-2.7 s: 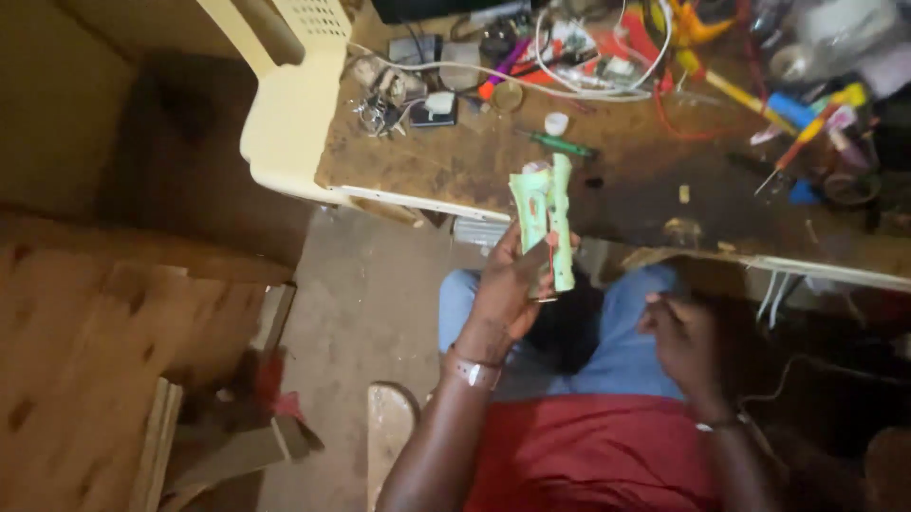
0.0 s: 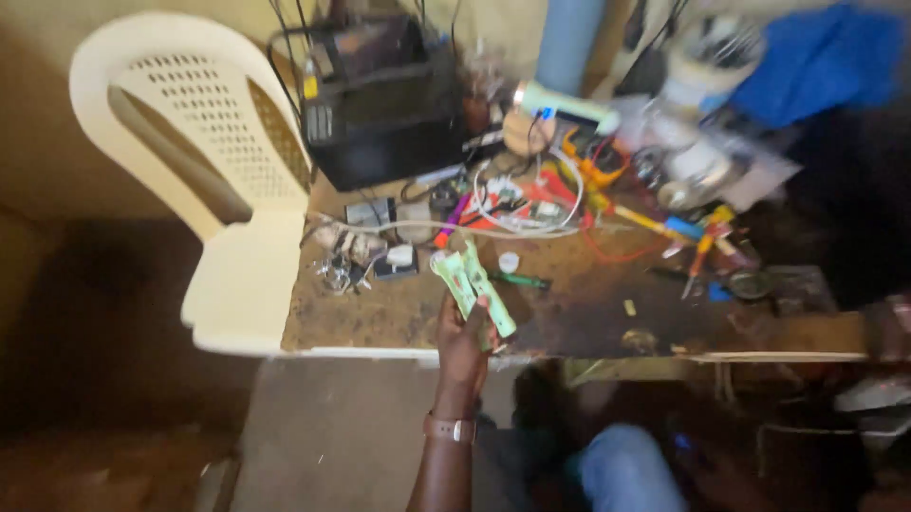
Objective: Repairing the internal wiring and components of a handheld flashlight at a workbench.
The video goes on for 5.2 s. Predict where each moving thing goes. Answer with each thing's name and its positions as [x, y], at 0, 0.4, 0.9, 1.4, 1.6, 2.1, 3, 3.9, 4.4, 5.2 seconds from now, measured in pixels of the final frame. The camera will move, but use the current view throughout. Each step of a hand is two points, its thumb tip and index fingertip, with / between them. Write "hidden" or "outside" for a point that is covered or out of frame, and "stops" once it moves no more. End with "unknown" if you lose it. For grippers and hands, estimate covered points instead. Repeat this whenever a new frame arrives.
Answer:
light green flashlight: [471, 289] [547, 323] [606, 311] [618, 318] [624, 321] [625, 328] [609, 320] [618, 318] [615, 320] [605, 324]
blue cylindrical battery: hidden [670, 300] [691, 285] [700, 304] [694, 296] [682, 277] hidden hidden hidden hidden
left hand: [482, 296]/[473, 290] [556, 320]/[548, 309] [613, 329]/[601, 311] [620, 328]/[608, 307] [619, 329]/[606, 305] [636, 347]/[622, 319] [611, 344]/[606, 301] [617, 352]/[588, 300] [611, 345]/[585, 298] [595, 341]/[577, 302]

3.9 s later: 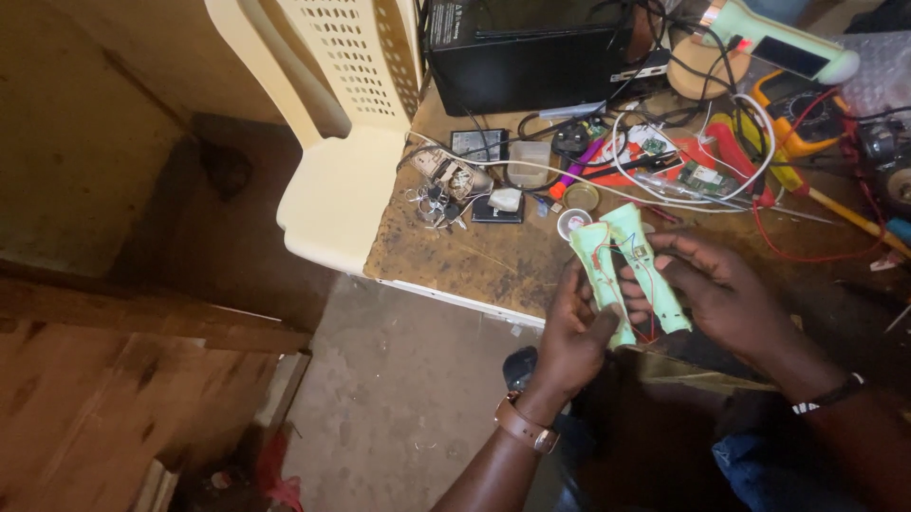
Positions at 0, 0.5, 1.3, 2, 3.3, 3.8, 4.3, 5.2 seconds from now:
light green flashlight: [626, 273] [625, 274] [617, 275] [607, 273] [620, 301] [615, 291] stops
left hand: [621, 305]/[602, 248] [622, 296]/[601, 245] [607, 289]/[589, 248] [619, 299]/[607, 264] [607, 319]/[619, 271] [611, 308]/[612, 272] [611, 308]/[611, 273] [616, 305]/[606, 268]
right hand: [658, 260]/[640, 247] [655, 262]/[637, 245] [623, 289]/[625, 254] [633, 304]/[629, 267] [599, 329]/[593, 284] [608, 320]/[607, 278] [584, 342]/[561, 291] [609, 315]/[593, 254]

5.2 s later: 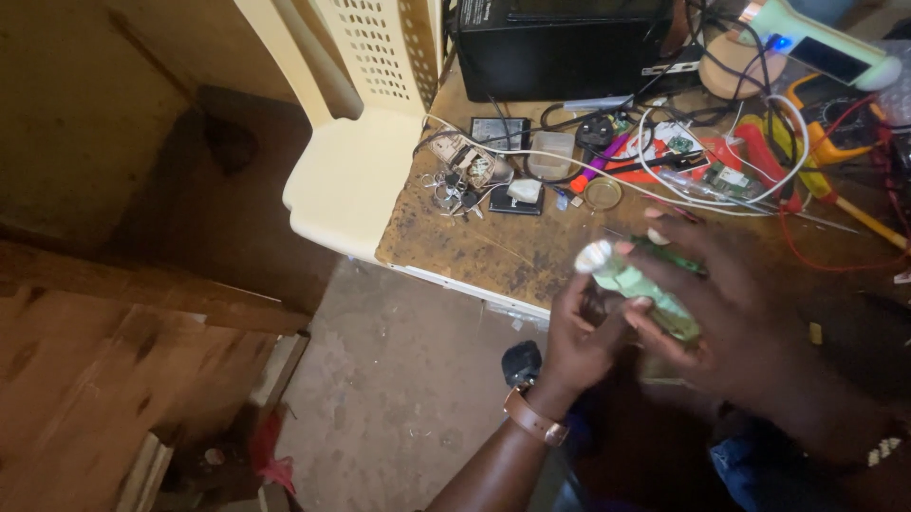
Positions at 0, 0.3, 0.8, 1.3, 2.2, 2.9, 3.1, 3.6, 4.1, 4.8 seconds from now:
light green flashlight: [643, 284] [637, 286] [647, 292] [654, 298] [731, 349] [693, 335] [699, 332] [709, 341] [705, 343] [712, 348]
left hand: [640, 302]/[631, 264] [628, 292]/[616, 271] [630, 286]/[619, 245] [637, 295]/[629, 263] [727, 356]/[716, 350] [690, 342]/[683, 324] [699, 342]/[691, 331] [722, 373]/[709, 333] [718, 372]/[688, 360] [715, 362]/[720, 337]
right hand: [634, 312]/[626, 248] [647, 335]/[642, 249] [683, 401]/[685, 295] [687, 377]/[690, 300] [769, 460]/[830, 351] [759, 450]/[789, 352] [773, 402]/[767, 346] [757, 410]/[748, 367] [757, 413]/[742, 372] [751, 408]/[753, 372]

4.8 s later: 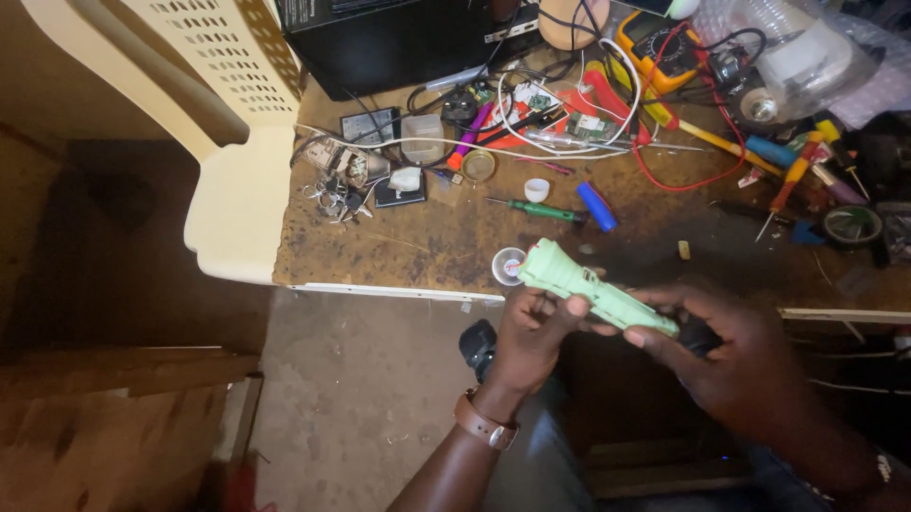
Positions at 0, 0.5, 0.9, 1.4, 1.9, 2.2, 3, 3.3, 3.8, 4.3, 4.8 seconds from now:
light green flashlight: [592, 290] [596, 291] [594, 292] [592, 292] [593, 295] [585, 289] [568, 287] stops
left hand: [592, 304]/[599, 278] [587, 304]/[597, 272] [586, 305]/[593, 279] [589, 304]/[594, 293] [592, 305]/[594, 269] [570, 292]/[583, 275] [539, 280]/[565, 265] stops
right hand: [635, 337]/[632, 303] [640, 331]/[635, 303] [638, 335]/[627, 298] [648, 333]/[615, 287] [633, 347]/[615, 291] [623, 353]/[623, 270] [629, 363]/[649, 318] [628, 359]/[646, 320] [622, 339]/[638, 321] [644, 330]/[629, 310] [620, 339]/[633, 321]

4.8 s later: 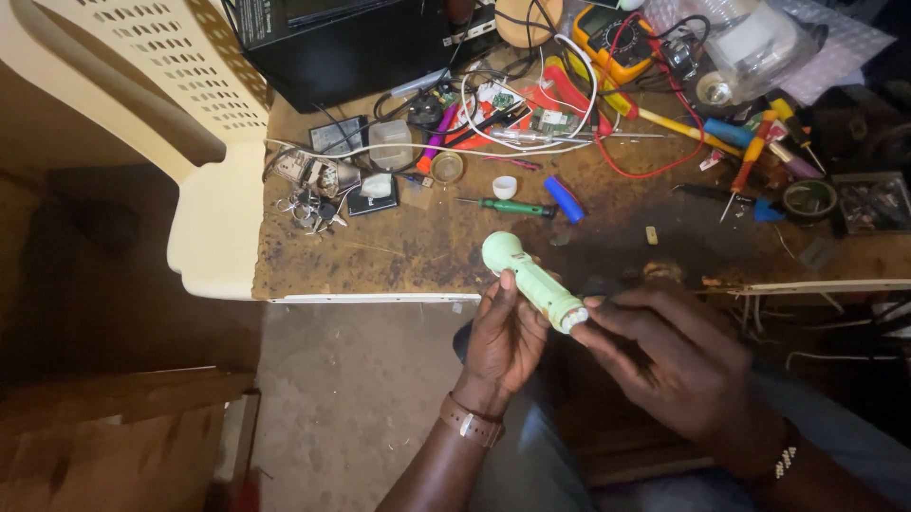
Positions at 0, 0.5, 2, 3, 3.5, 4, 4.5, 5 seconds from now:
left hand: [508, 275]/[535, 263] [509, 277]/[537, 266] [509, 276]/[539, 265] [511, 277]/[535, 261] [511, 277]/[539, 265] [514, 279]/[544, 264] [509, 290]/[535, 262] [511, 296]/[536, 267]
right hand: [581, 330]/[591, 312] [579, 333]/[586, 309] [578, 336]/[573, 306] [599, 316]/[596, 307] [607, 320]/[596, 319] [613, 339]/[591, 336] [604, 362]/[589, 349] [613, 370]/[599, 359]

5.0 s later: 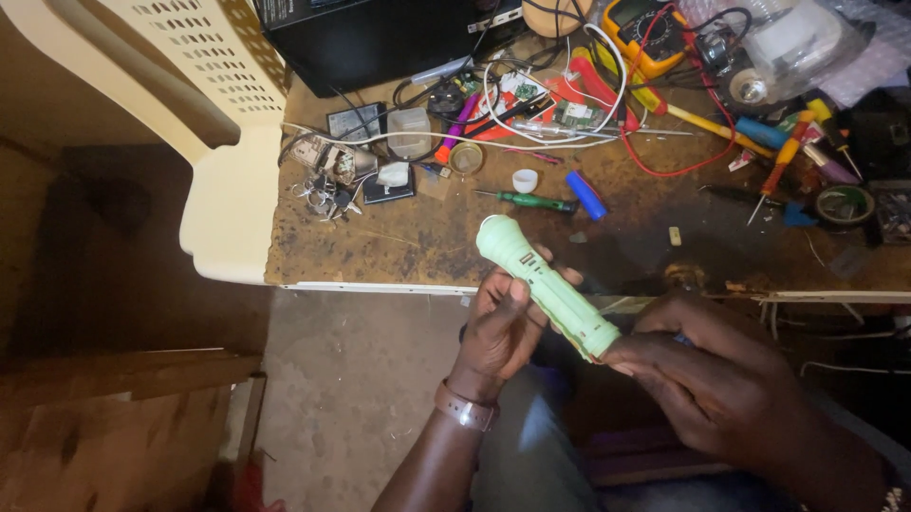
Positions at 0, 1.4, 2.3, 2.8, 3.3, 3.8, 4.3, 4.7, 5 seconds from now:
light green flashlight: [547, 286] [537, 282] [531, 280] [533, 279] [535, 277] [536, 277] [538, 276] [538, 279] [477, 250]
left hand: [523, 286]/[549, 258] [516, 283]/[542, 253] [509, 278]/[534, 249] [510, 278]/[536, 249] [512, 279]/[540, 251] [513, 280]/[542, 251] [513, 282]/[545, 251] [515, 278]/[540, 251] [462, 261]/[479, 227]
right hand: [626, 364]/[612, 352] [604, 346]/[594, 334] [585, 353]/[585, 325] [577, 366]/[584, 314] [578, 357]/[586, 324] [577, 358]/[587, 324] [577, 357]/[589, 325] [578, 356]/[592, 319] [661, 267]/[649, 241]

